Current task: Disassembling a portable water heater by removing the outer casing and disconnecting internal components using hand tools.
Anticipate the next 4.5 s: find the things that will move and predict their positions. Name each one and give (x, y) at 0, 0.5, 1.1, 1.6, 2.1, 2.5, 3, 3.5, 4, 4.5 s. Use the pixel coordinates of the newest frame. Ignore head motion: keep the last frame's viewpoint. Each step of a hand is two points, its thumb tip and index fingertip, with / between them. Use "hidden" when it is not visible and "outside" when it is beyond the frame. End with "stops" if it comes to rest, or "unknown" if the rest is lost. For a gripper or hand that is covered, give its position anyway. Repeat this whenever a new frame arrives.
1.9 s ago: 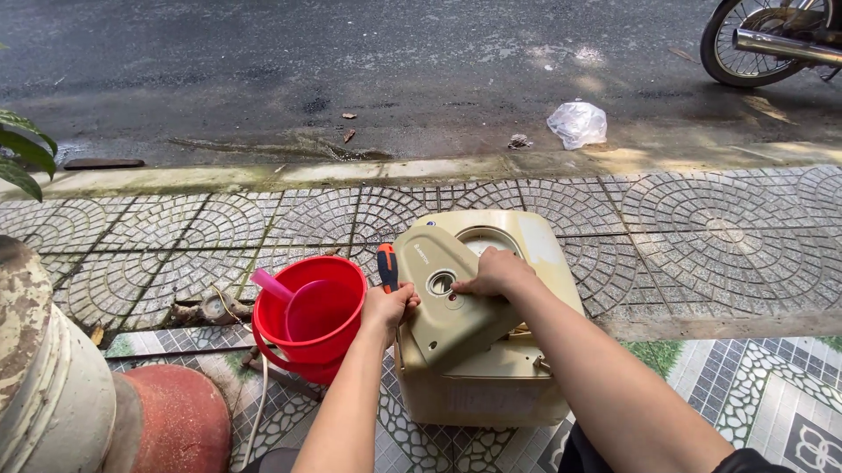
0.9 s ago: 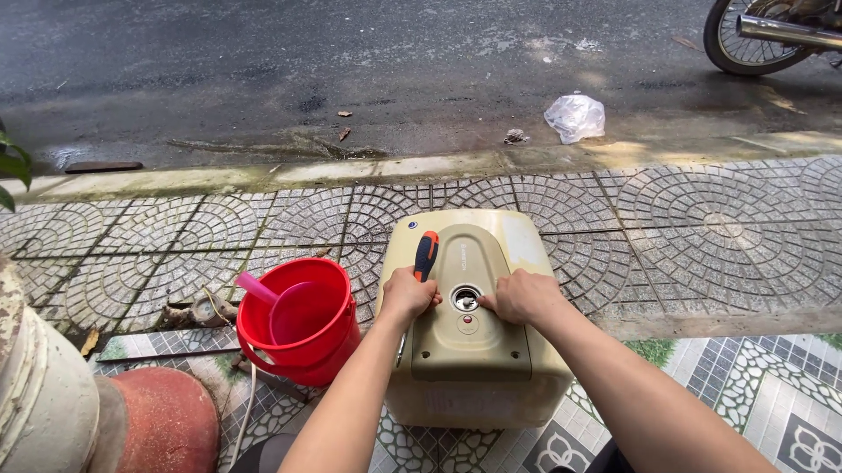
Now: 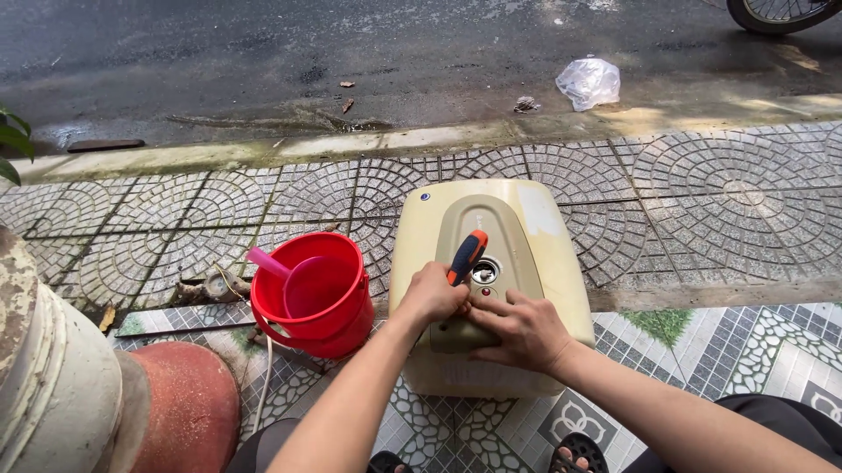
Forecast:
orange and black screwdriver: (455, 273) (434, 268) (432, 269) (434, 269) (434, 283) (436, 303) (433, 315) (432, 317) (474, 284) (536, 293)
left hand: (457, 285)/(465, 288) (454, 277)/(456, 276) (454, 275)/(455, 274) (456, 274)/(457, 273) (451, 309)/(451, 308) (440, 318)/(438, 313) (428, 328)/(427, 323) (433, 330)/(428, 324) (493, 303)/(497, 298) (541, 318)/(545, 295)
right hand: (470, 352)/(463, 310) (490, 346)/(484, 290) (486, 278)/(484, 271) (479, 273)/(481, 281) (495, 262)/(477, 230) (472, 360)/(448, 285) (474, 361)/(447, 279) (476, 360)/(445, 278) (527, 352)/(496, 281) (516, 346)/(533, 312)

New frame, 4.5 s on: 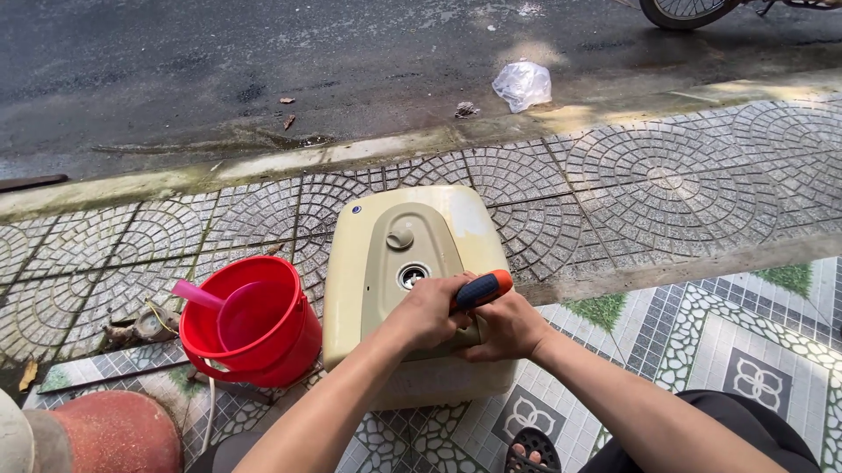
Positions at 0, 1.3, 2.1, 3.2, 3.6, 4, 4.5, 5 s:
orange and black screwdriver: (463, 300) (468, 301) (450, 267) stops
left hand: (470, 323)/(472, 300) (468, 326)/(473, 292) (468, 280)/(448, 210) (474, 280)/(460, 215) (466, 250)/(459, 213) (463, 229)/(460, 206) (467, 237)/(466, 209) (454, 227)/(460, 198)
right hand: (451, 354)/(464, 317) (460, 353)/(459, 301) (458, 351)/(469, 313) (463, 350)/(466, 309) (457, 354)/(453, 297) (458, 355)/(451, 295) (458, 356)/(452, 295) (477, 354)/(449, 298)

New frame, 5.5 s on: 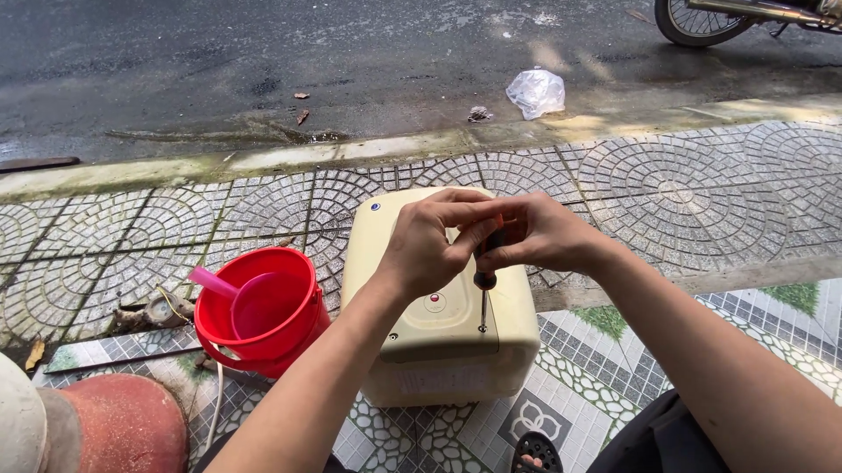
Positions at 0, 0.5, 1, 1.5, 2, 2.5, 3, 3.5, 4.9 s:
left hand: (492, 223)/(504, 199) (502, 227)/(504, 202) (498, 227)/(509, 208) (499, 225)/(510, 208) (488, 228)/(506, 211) (489, 232)/(501, 210) (486, 243)/(503, 206) (501, 249)/(505, 210) (505, 257)/(507, 233)
right hand: (479, 279)/(458, 234) (469, 279)/(463, 231) (469, 266)/(466, 204) (490, 280)/(465, 196) (484, 282)/(459, 207) (483, 285)/(454, 210) (492, 285)/(465, 213) (487, 292)/(460, 202) (482, 284)/(477, 225)

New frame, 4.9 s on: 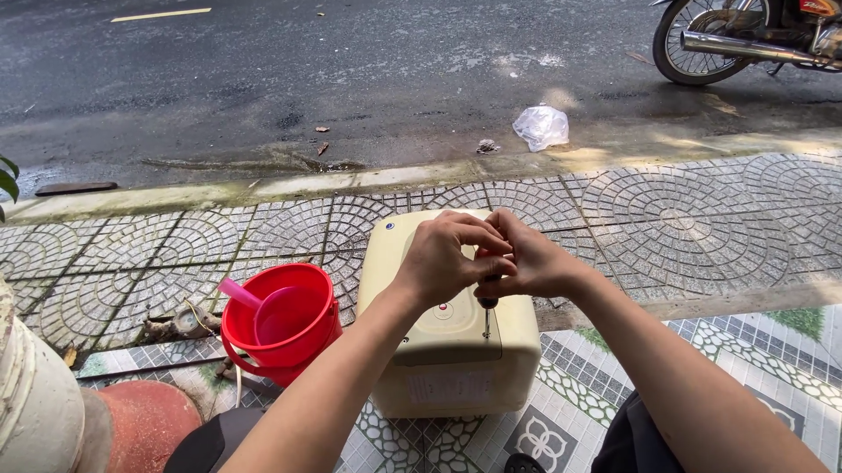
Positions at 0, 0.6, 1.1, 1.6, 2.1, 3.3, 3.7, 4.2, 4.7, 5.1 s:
left hand: (506, 264)/(508, 244) (496, 267)/(508, 240) (487, 256)/(507, 231) (500, 269)/(502, 231) (496, 262)/(513, 245) (500, 265)/(509, 249) (491, 265)/(504, 238) (500, 271)/(502, 239) (494, 256)/(510, 249) (505, 264)/(515, 241)
right hand: (487, 291)/(483, 239) (492, 297)/(480, 246) (488, 302)/(472, 270) (483, 308)/(473, 278) (492, 306)/(469, 262) (492, 296)/(466, 243) (490, 304)/(465, 257) (482, 302)/(466, 260) (486, 310)/(471, 271) (487, 306)/(482, 286)

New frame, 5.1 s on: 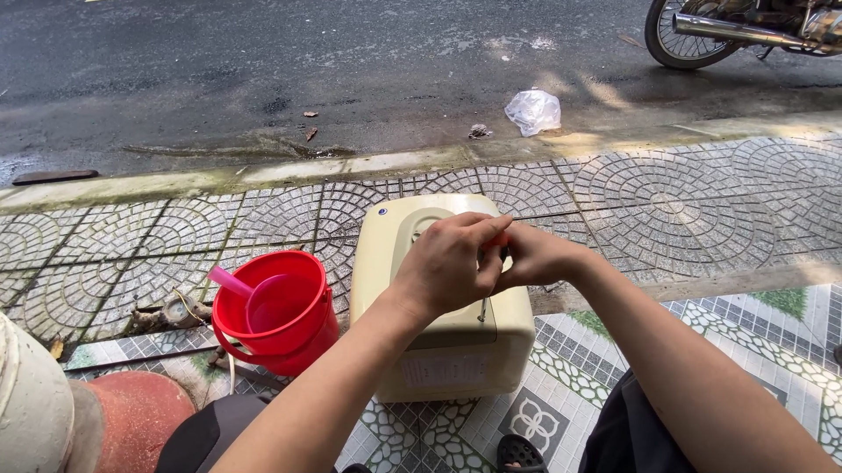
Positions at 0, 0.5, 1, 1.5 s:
left hand: (501, 247)/(512, 223) (497, 242)/(498, 218) (491, 248)/(501, 223) (490, 255)/(496, 213)

